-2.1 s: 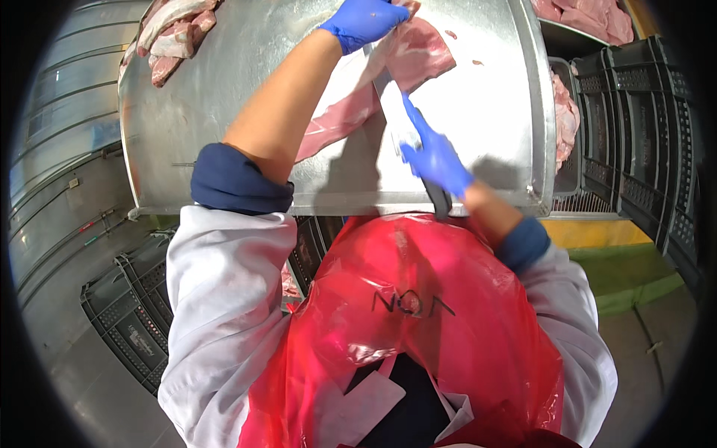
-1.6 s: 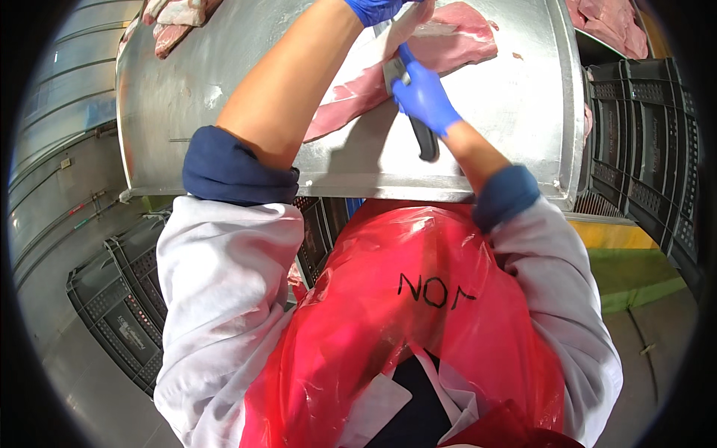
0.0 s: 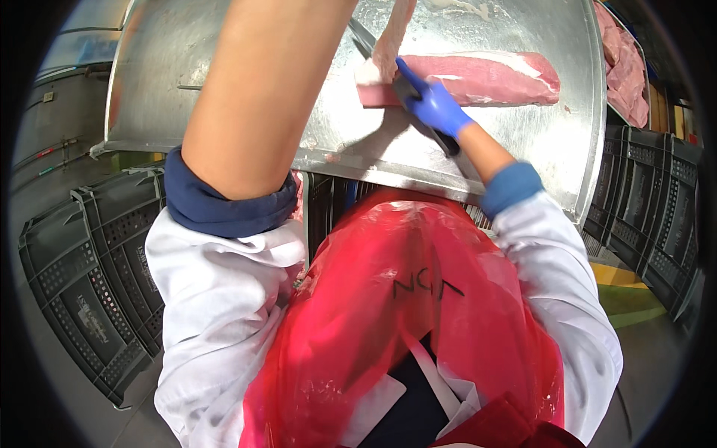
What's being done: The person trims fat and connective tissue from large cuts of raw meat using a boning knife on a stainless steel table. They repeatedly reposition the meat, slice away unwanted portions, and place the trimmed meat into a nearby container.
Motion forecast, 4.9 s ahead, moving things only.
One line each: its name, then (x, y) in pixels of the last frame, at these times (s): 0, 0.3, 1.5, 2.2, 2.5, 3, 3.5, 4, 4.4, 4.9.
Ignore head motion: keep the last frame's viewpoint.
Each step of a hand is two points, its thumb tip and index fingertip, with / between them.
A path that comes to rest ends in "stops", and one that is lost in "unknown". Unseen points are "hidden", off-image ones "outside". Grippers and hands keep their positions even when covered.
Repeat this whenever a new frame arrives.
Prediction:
black-handled knife: (406, 92) (387, 95) (538, 98) (575, 132) (523, 67) (516, 102) (509, 106) (505, 130) (485, 159) (458, 164)
lean pork loin: (462, 80) (462, 80) (460, 84) (469, 108) (449, 106) (442, 109) (445, 116) (456, 117) (463, 112) (467, 103)
long pink meat strip: hidden hidden hidden hidden hidden hidden (501, 63) (500, 73) (486, 71) (425, 63)
right hand: (416, 109)/(406, 70) (390, 107)/(379, 72) (534, 108)/(540, 81) (568, 143)/(586, 113) (525, 74)/(533, 45) (520, 107)/(514, 75) (510, 102)/(509, 65) (503, 127)/(498, 87) (488, 157)/(481, 115) (460, 167)/(450, 123)

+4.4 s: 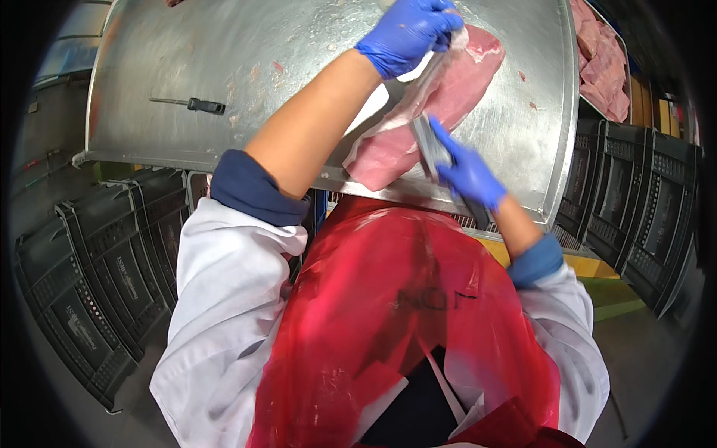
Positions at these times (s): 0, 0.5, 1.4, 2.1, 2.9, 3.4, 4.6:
black-handled knife: (439, 162) (409, 169) (453, 100) (441, 151) (566, 216) (554, 203) (541, 176)
lean pork loin: (426, 112) (429, 103) (455, 74) (455, 74) (455, 74) (431, 70) hidden
long pink meat strip: (431, 73) (354, 73) (170, 238) hidden hidden hidden hidden
pork loin half: hidden hidden hidden (346, 59) hidden (595, 43) (595, 43)
left hand: (463, 22)/(464, 25) outside (138, 277)/(141, 273) (343, 82)/(324, 58) unknown
right hand: (443, 160)/(435, 117) (411, 171)/(400, 127) (455, 116)/(454, 74) (459, 179)/(450, 139) (550, 239)/(574, 220) (542, 233)/(559, 210) (535, 204)/(553, 176)

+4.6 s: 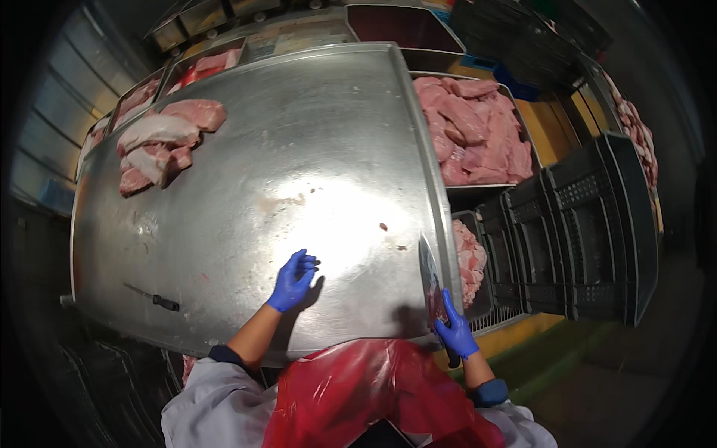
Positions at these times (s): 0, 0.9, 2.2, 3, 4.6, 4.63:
black-handled knife: (435, 297) (382, 260) (379, 255) (302, 181) (274, 319) (274, 325)
fat-capped pork loin: (151, 162) (150, 170) (235, 251) (255, 231) (250, 263) (251, 264)
left hand: (312, 272)/(308, 252) (161, 166)/(148, 179) (239, 208)/(232, 197) (273, 192)/(259, 162) (252, 236)/(243, 211) (253, 235)/(241, 210)
right hand: (438, 323)/(447, 290) (376, 281)/(392, 254) (373, 271)/(392, 244) (295, 171)/(299, 148) (273, 320)/(276, 288) (274, 332)/(277, 299)

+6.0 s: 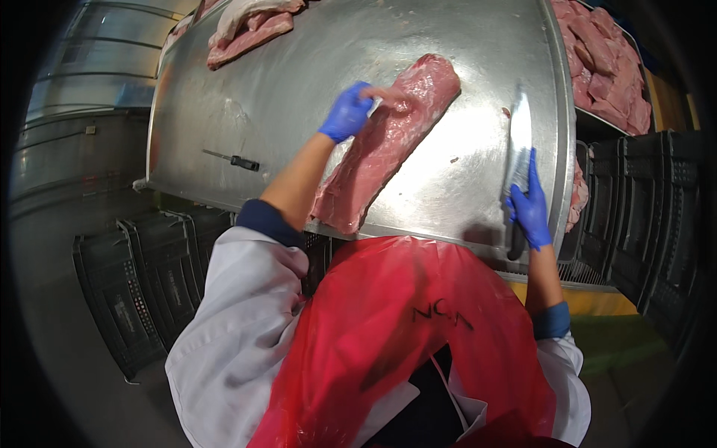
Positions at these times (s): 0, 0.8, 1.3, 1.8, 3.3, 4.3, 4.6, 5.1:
black-handled knife: (519, 168) (382, 143) (365, 228) (326, 206) (457, 100) (485, 131) (448, 99) (429, 89)
fat-capped pork loin: (383, 146) (384, 151) (371, 159) (348, 170) (379, 144) (391, 146) (388, 144) (379, 150)
thin ragged meat strip: (384, 95) (275, 196) (274, 202) (296, 196) hidden hidden hidden hidden
left hand: (375, 105)/(376, 98) (341, 191)/(342, 171) (325, 186)/(328, 175) (287, 200)/(291, 192) (365, 185)/(347, 148) (415, 85)/(406, 66) (415, 71)/(415, 73) (420, 67)/(422, 67)
right hand: (510, 189)/(529, 151) (382, 153)/(383, 116) (359, 227)/(358, 194) (324, 214)/(326, 183) (455, 98)/(468, 69) (480, 150)/(498, 110) (445, 109)/(464, 80) (428, 102)/(425, 76)

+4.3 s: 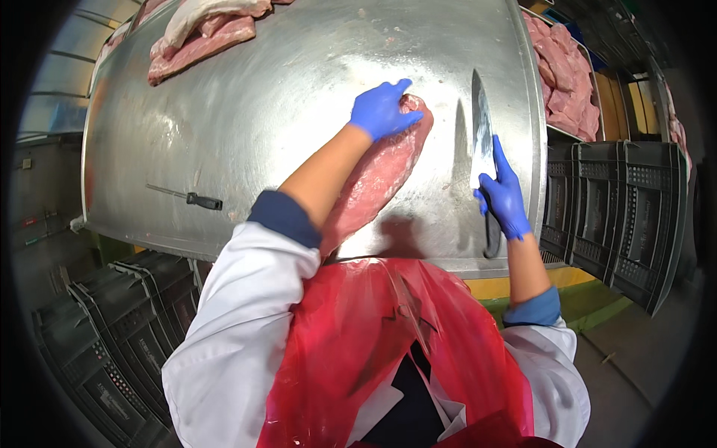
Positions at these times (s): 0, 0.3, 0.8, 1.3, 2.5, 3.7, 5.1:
black-handled knife: (484, 162) (440, 127) (420, 116) (429, 192) (515, 248) (486, 182) (458, 218)
fat-capped pork loin: (375, 174) (367, 171) (362, 179) (369, 177) (369, 177) (381, 142) (378, 139)
small meat trimming: hidden hidden (415, 96) (371, 104) hidden hidden hidden
left hand: (410, 113)/(398, 90) (405, 95)/(402, 97) (414, 93)/(414, 92) (367, 85)/(365, 84) (334, 140)/(324, 125) (406, 123)/(399, 111) (369, 142)/(366, 111)
right hand: (481, 182)/(494, 142) (439, 138)/(454, 107) (421, 130)/(414, 100) (445, 203)/(421, 168) (510, 255)/(524, 227) (485, 193)/(496, 162) (462, 245)/(469, 207)

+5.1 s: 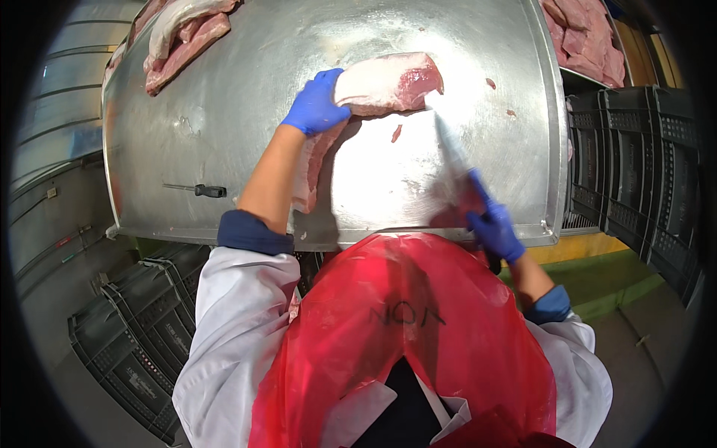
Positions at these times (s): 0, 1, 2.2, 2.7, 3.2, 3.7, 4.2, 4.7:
black-handled knife: (463, 179) (403, 104) (374, 88) (421, 84) (364, 97) (352, 133) (341, 132) (321, 158)
fat-capped pork loin: (350, 101) (343, 105) (336, 108) (336, 100) (330, 113) (309, 121) (263, 162) (239, 190)
long white fat strip: hidden hidden hidden hidden hidden (336, 74) (325, 103) (290, 125)
left hand: (351, 105)/(345, 74) (379, 80)/(375, 86) (361, 70)/(357, 75) (339, 83)/(335, 72) (354, 71)/(348, 66) (339, 51)/(336, 48) (365, 70)/(367, 67) (336, 70)/(337, 62)
right hand: (469, 210)/(475, 166) (404, 115)/(411, 77) (374, 117)/(381, 80) (418, 99)/(426, 61) (370, 109)/(359, 75) (349, 136)/(341, 95) (339, 155)/(336, 126) (322, 163)/(317, 127)

